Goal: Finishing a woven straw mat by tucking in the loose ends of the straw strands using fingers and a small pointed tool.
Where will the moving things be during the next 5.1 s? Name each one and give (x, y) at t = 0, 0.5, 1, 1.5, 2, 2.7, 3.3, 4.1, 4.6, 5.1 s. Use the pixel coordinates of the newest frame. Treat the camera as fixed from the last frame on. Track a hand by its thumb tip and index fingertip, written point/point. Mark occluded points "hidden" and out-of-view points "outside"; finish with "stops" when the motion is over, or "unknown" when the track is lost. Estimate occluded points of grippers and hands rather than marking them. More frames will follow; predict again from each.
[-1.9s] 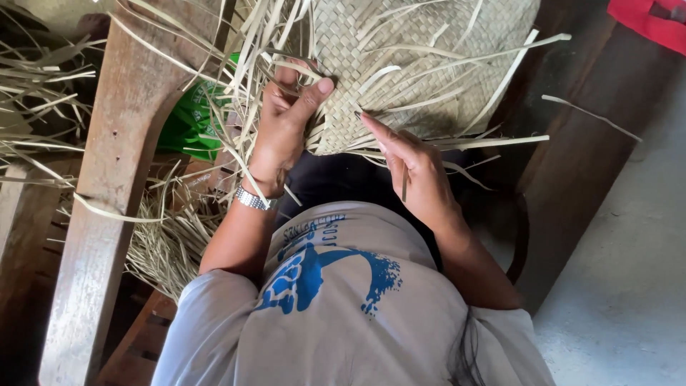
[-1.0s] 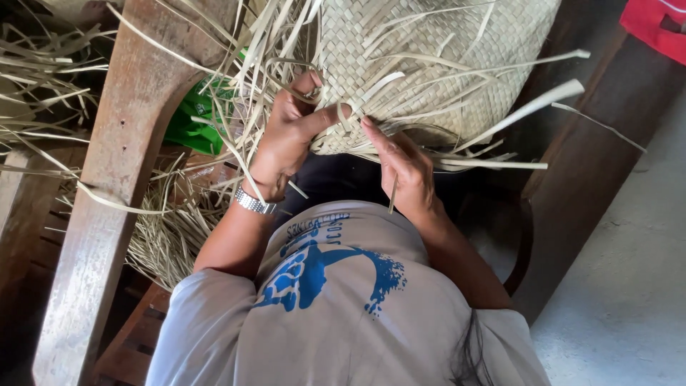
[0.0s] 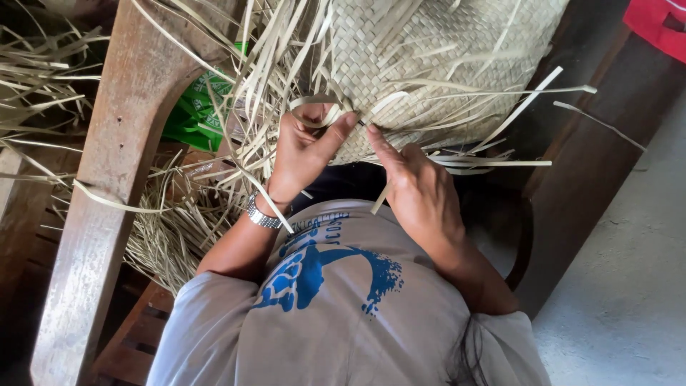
woven straw mat: (434, 66) (436, 63) (436, 46) (420, 45) (421, 47) (442, 44) stops
small pointed tool with dark handle: (368, 128) (365, 133) (383, 140) (380, 135) (392, 138) (390, 128) stops
left hand: (354, 115)/(339, 135) (348, 110)/(324, 128) (277, 201)/(272, 197) (327, 97)/(358, 80) (363, 155)/(368, 149) (360, 116)/(357, 100) (358, 115)/(361, 105) (363, 112)/(366, 101) (365, 112)/(366, 99) (376, 117)/(372, 97)
right hand: (394, 165)/(370, 134) (376, 150)/(364, 132) (376, 144)/(374, 124) (388, 147)/(386, 123) (390, 138)/(393, 116) stops

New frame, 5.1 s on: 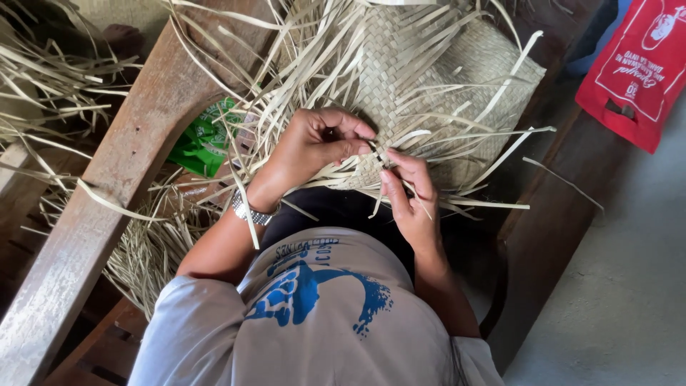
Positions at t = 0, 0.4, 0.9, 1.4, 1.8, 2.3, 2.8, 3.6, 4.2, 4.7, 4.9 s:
woven straw mat: (434, 99) (432, 91) (417, 87) (436, 91) (436, 88) (442, 95) (432, 99) (462, 80) (447, 89) (446, 88) (442, 78)
small pointed tool with dark handle: (385, 166) (392, 176) (383, 170) (382, 170) (394, 171) (394, 170) (406, 162) (437, 149) (417, 157) (407, 150) (404, 156)
left hand: (373, 151)/(372, 134) (379, 154)/(375, 146) (362, 138)/(333, 86) (371, 131)/(355, 82) (318, 110)/(311, 77) (362, 140)/(342, 87) (384, 109)/(382, 96) (344, 100)/(329, 122) (401, 117)/(384, 114) (399, 109)/(384, 109) (389, 99)/(379, 95)
right hand: (385, 171)/(388, 150) (375, 178)/(396, 168) (364, 180)/(382, 162) (384, 179)/(374, 159) (399, 181)/(391, 152) (398, 184)/(394, 152) (411, 177)/(407, 142) (436, 157)/(438, 122) (418, 169)/(418, 134) (410, 164)/(408, 129) (409, 170)/(406, 134)

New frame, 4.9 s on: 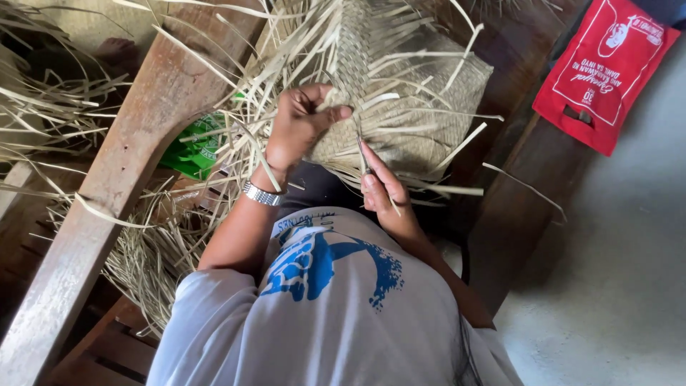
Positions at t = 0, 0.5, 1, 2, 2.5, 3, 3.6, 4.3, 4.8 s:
woven straw mat: (397, 91) (394, 87) (394, 89) (392, 93) (394, 92) (376, 79) (399, 99) (402, 97) (405, 94)
small pointed tool with dark handle: (364, 164) (371, 179) (369, 186) (389, 211) (397, 222) (383, 199) (362, 165) (370, 178) (378, 175)
left hand: (349, 112)/(341, 108) (349, 115)/(334, 86) (339, 111)/(320, 73) (334, 111)/(322, 79) (336, 109)/(324, 82) (300, 76)/(285, 59) (328, 109)/(327, 106) (335, 116)/(331, 107) (345, 128)/(340, 111)
right hand: (370, 177)/(366, 144) (375, 192)/(366, 163) (372, 196)/(366, 167) (395, 247)/(394, 214) (403, 253)/(402, 224) (410, 269)/(406, 234) (352, 168)/(360, 160) (359, 173)/(364, 177) (365, 174)/(371, 173)

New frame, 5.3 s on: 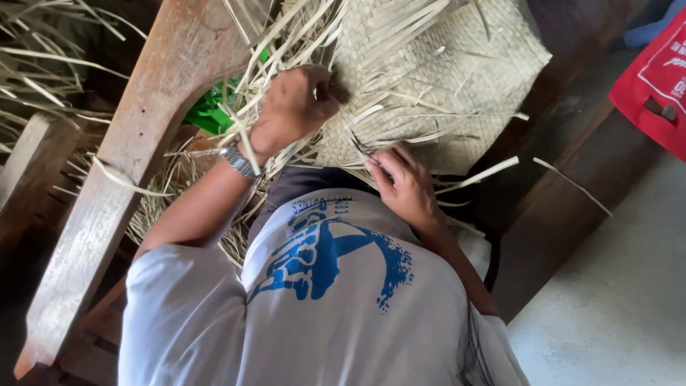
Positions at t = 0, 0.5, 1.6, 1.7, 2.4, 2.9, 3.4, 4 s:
woven straw mat: (423, 84) (444, 78) (445, 78) (444, 79) (444, 79) (418, 70) (407, 122) (345, 258)
small pointed tool with dark handle: (370, 158) (396, 163) (404, 165) (403, 165) (480, 145) (411, 91) (411, 124) (375, 255)
left hand: (340, 95)/(331, 96) (346, 99)/(357, 89) (364, 120)/(366, 115) (364, 109)/(364, 109) (366, 117)/(364, 123) (370, 132)/(356, 160) (354, 173)/(345, 196) (249, 328)/(270, 343)
right hand: (369, 162)/(375, 165) (383, 164)/(374, 149) (391, 169)/(392, 174) (388, 172)/(391, 176) (445, 131)/(450, 130) (396, 113)/(406, 85) (394, 134)/(407, 128) (348, 265)/(356, 262)

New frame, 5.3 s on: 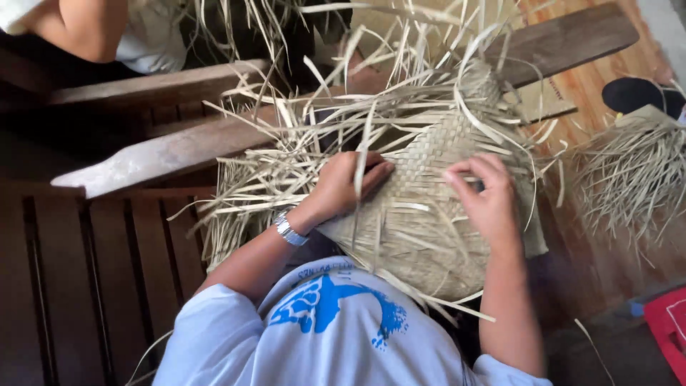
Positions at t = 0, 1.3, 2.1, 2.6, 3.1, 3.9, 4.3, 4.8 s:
woven straw mat: (439, 188) (431, 206) (431, 206) (431, 206) (423, 205) (428, 214) (422, 212) (428, 211)
small pointed tool with dark handle: (474, 184) (539, 257) (527, 267) (583, 276) (474, 236) (480, 222) (481, 221) (495, 216)
left hand: (391, 167)/(388, 171) (270, 160)/(289, 161) outside (398, 276)/(417, 277) (373, 215)/(379, 206) (377, 206)/(391, 203) (382, 206)/(388, 207) (391, 228)/(398, 210)
right hand: (447, 176)/(452, 172) (526, 238)/(523, 235) (528, 247)/(537, 243) (590, 252)/(595, 250) (448, 215)/(449, 208) (456, 209)/(458, 214) (456, 204)/(461, 209) (474, 196)/(477, 202)

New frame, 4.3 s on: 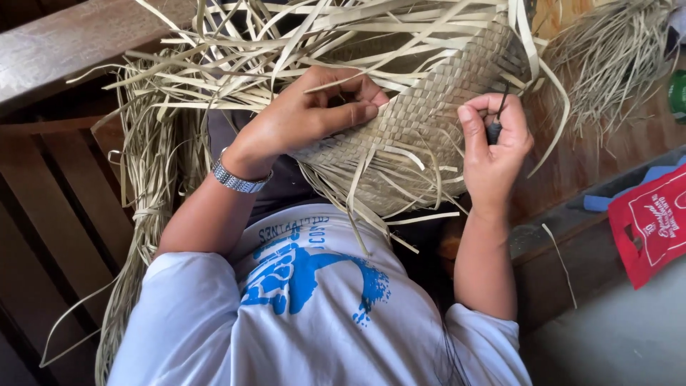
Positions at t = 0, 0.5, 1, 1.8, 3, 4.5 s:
woven straw mat: (418, 118) (426, 115) (425, 114) (421, 112) (440, 110) (438, 115)
small pointed tool with dark handle: (495, 124) (517, 116) (500, 123) (427, 145) (427, 181) (419, 180)
left hand: (378, 109)/(383, 112) (390, 139)/(399, 115) (380, 143)/(399, 109) (368, 132)/(388, 122) (390, 100)/(408, 94) (368, 104)/(380, 109)
right hand: (466, 104)/(470, 111) (494, 91)/(495, 99) (470, 100)/(475, 98) (426, 149)/(410, 128) (428, 168)/(422, 144) (421, 166)/(418, 143)

